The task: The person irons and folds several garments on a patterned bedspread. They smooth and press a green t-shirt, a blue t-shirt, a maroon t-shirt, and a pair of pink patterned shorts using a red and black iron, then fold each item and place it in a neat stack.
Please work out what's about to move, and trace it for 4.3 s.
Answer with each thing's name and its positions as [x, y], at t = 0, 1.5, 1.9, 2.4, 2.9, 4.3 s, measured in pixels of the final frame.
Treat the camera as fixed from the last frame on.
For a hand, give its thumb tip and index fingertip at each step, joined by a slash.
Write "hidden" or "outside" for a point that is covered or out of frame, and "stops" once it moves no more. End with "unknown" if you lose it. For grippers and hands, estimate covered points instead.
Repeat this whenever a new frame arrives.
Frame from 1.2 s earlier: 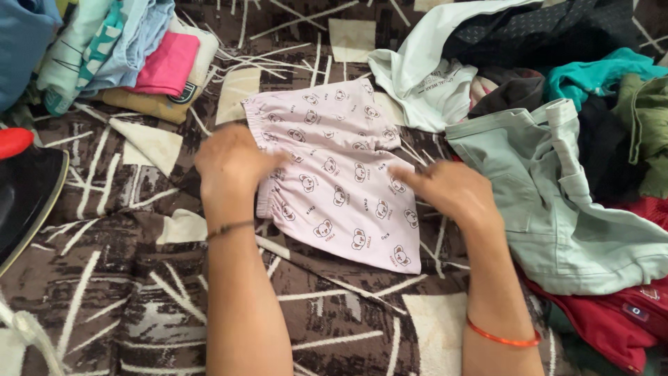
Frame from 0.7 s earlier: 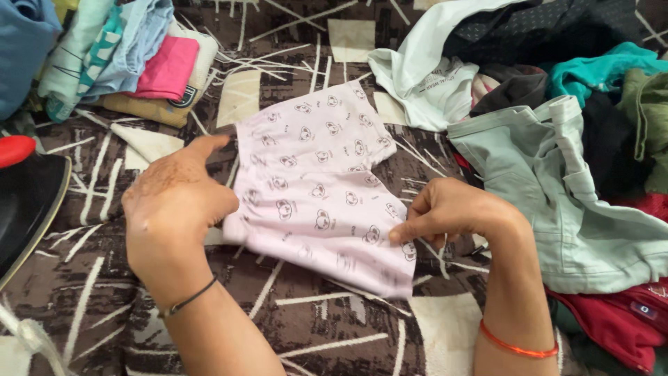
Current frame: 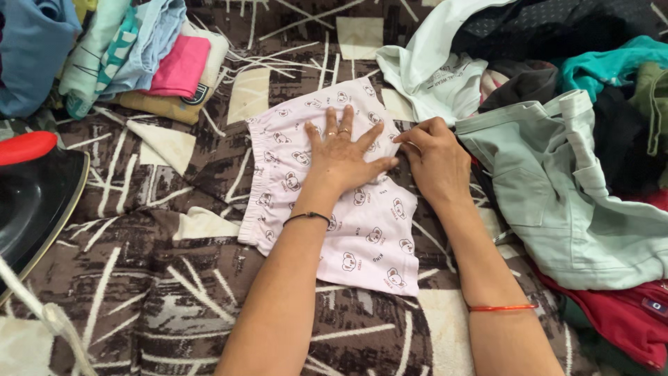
pink patterned shorts: [332, 188] [338, 184] [341, 180] [338, 170] [337, 182] [339, 180]
left hand: [393, 160]/[379, 124] [340, 116]/[331, 93] [290, 102]/[271, 94] [271, 77]/[264, 66] [339, 104]/[356, 97] [360, 113]/[357, 96]
right hand: [405, 148]/[400, 140] [362, 210]/[384, 137] [398, 141]/[406, 126] [403, 136]/[410, 123] [410, 139]/[415, 121] [389, 151]/[396, 118]

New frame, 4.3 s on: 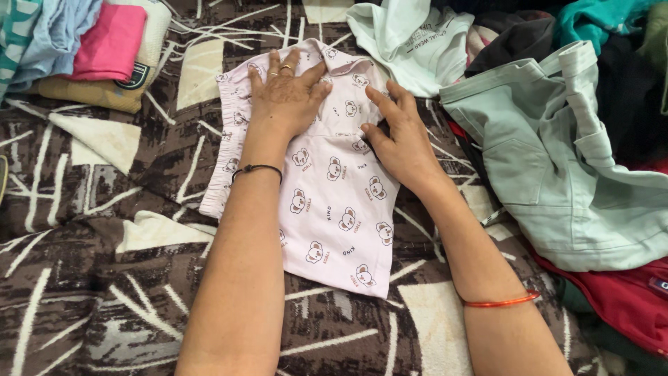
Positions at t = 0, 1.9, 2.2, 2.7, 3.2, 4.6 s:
pink patterned shorts: [311, 167] [322, 152] stops
red and black iron: outside outside outside [195, 259] [327, 258] [224, 209]
left hand: [330, 85]/[326, 64] [58, 116]/[49, 90] outside [152, 220]/[176, 171] [308, 233]/[331, 193] [206, 163]/[212, 141]
right hand: [366, 128]/[371, 87] [354, 168]/[350, 101] [370, 229]/[349, 129] [381, 224]/[351, 133] [393, 165]/[379, 129] [363, 122]/[374, 124]

